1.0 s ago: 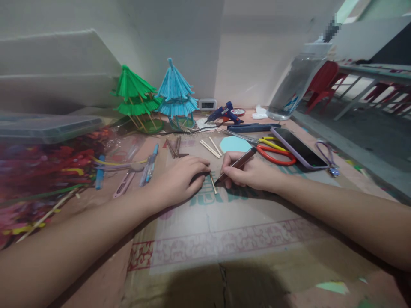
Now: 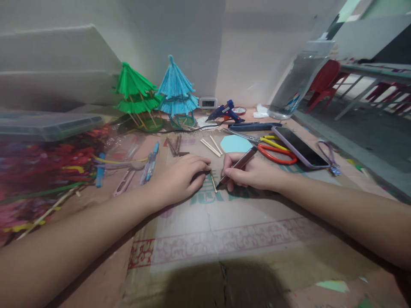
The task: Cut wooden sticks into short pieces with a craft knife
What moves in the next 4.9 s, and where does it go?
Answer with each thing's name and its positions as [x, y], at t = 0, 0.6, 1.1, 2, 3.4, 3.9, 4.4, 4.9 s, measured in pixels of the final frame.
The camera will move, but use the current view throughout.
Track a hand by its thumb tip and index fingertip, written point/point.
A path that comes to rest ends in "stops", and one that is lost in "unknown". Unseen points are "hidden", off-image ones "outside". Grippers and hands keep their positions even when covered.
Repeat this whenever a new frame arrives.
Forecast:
right hand: [220, 176]/[228, 175] [220, 178]/[229, 176] [221, 173]/[228, 173] [221, 164]/[227, 167] [222, 169]/[228, 171] stops

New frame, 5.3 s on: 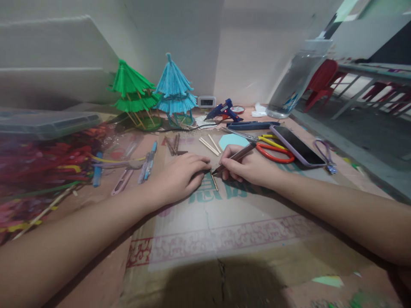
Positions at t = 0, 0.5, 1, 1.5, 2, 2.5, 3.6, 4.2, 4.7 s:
right hand: [219, 163]/[225, 165] [219, 165]/[225, 168] [219, 162]/[225, 166] [222, 168]/[227, 170] [219, 161]/[225, 164] [222, 163]/[227, 166] [221, 164]/[226, 166] [223, 165]/[228, 167] [225, 170]/[230, 171]

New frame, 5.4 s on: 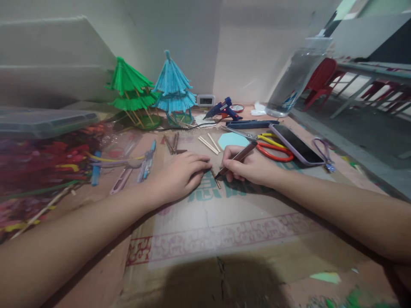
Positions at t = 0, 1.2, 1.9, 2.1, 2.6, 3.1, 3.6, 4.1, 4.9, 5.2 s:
brown marker pen: [237, 158] [240, 158] [240, 160] [240, 160] [241, 160] [241, 159] [242, 158] [240, 159] [244, 150] [242, 145]
left hand: [202, 173]/[212, 168] [202, 174]/[212, 168] [202, 174]/[211, 168] [202, 174]/[211, 168] [202, 173]/[211, 168] [202, 173]/[213, 166] [202, 173]/[213, 167] [202, 173]/[211, 168] [208, 179]/[206, 154] [220, 193]/[214, 159]
right hand: [222, 166]/[227, 167] [225, 167]/[231, 168] [226, 170]/[232, 170] [227, 171]/[233, 171] [227, 172]/[233, 172] [227, 169]/[234, 170] [227, 169]/[233, 170] [228, 169]/[233, 169] [228, 153]/[234, 157] [229, 145]/[233, 151]

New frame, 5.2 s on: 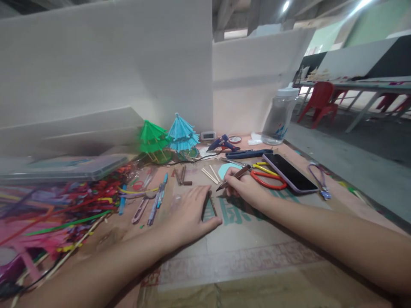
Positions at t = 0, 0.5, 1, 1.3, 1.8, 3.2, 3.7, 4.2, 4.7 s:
brown marker pen: [234, 178] [237, 175] [236, 176] [241, 170] [239, 172] [232, 180] [232, 181] [232, 181] [239, 171]
short wooden stick, colored brown: [212, 205] [181, 176] stops
left hand: [219, 222]/[214, 189] [187, 189]/[186, 165] [196, 185]/[190, 165] [221, 190]/[210, 168] [168, 170]/[165, 165] [179, 170]/[176, 167] [184, 170]/[181, 167] [183, 167]/[181, 165] [219, 187]/[207, 165]
right hand: [223, 178]/[227, 184] [225, 174]/[231, 180] [225, 174]/[228, 181] [232, 167]/[235, 174] [228, 170]/[232, 176] [220, 180]/[226, 186] [219, 182]/[224, 187] [219, 182]/[224, 186] [228, 169]/[232, 175]

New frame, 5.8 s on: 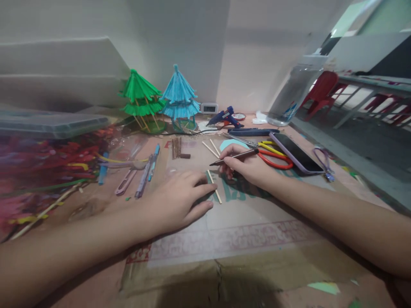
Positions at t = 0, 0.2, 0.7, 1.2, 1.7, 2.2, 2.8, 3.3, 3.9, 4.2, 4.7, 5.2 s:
brown marker pen: [234, 157] [234, 159] [230, 158] [231, 158] [232, 161] [233, 163] [233, 162] [234, 166] [234, 166] [234, 167] [235, 167] [237, 163]
left hand: [212, 204]/[218, 191] [211, 204]/[219, 191] [210, 204]/[217, 189] [210, 203]/[217, 189] [209, 203]/[217, 189] [209, 202]/[218, 189] [208, 204]/[220, 192] [209, 206]/[220, 199] [209, 203]/[216, 185] [218, 210]/[213, 171] [219, 199]/[218, 167] [219, 200]/[220, 160]
right hand: [220, 160]/[223, 160] [219, 161]/[224, 161] [218, 162]/[222, 162] [218, 161]/[223, 162] [219, 164]/[224, 165] [220, 169]/[226, 169] [219, 167]/[226, 168] [221, 172]/[227, 172] [222, 174]/[228, 173] [222, 173]/[228, 173] [222, 173]/[228, 173] [221, 166]/[227, 167]

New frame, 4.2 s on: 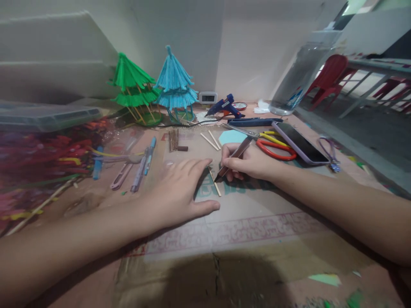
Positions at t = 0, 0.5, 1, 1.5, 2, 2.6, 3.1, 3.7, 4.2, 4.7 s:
brown marker pen: [234, 158] [235, 159] [237, 155] [236, 157] [238, 150] [235, 152] [236, 152] [235, 157] stops
left hand: [217, 203]/[212, 163] [217, 191]/[217, 159] [218, 193]/[219, 152] [217, 194]/[220, 155] [216, 192]/[220, 153] [218, 193]/[219, 154] [219, 194]/[220, 155] [218, 194]/[219, 159] [218, 194]/[218, 160] [218, 193]/[216, 170]
right hand: [221, 166]/[227, 165] [220, 166]/[227, 165] [220, 157]/[226, 159] [219, 162]/[221, 164] [222, 155]/[223, 155] [219, 160]/[224, 159] [219, 160]/[225, 160] [219, 166]/[226, 166] [220, 169]/[226, 167] [220, 171]/[226, 169]

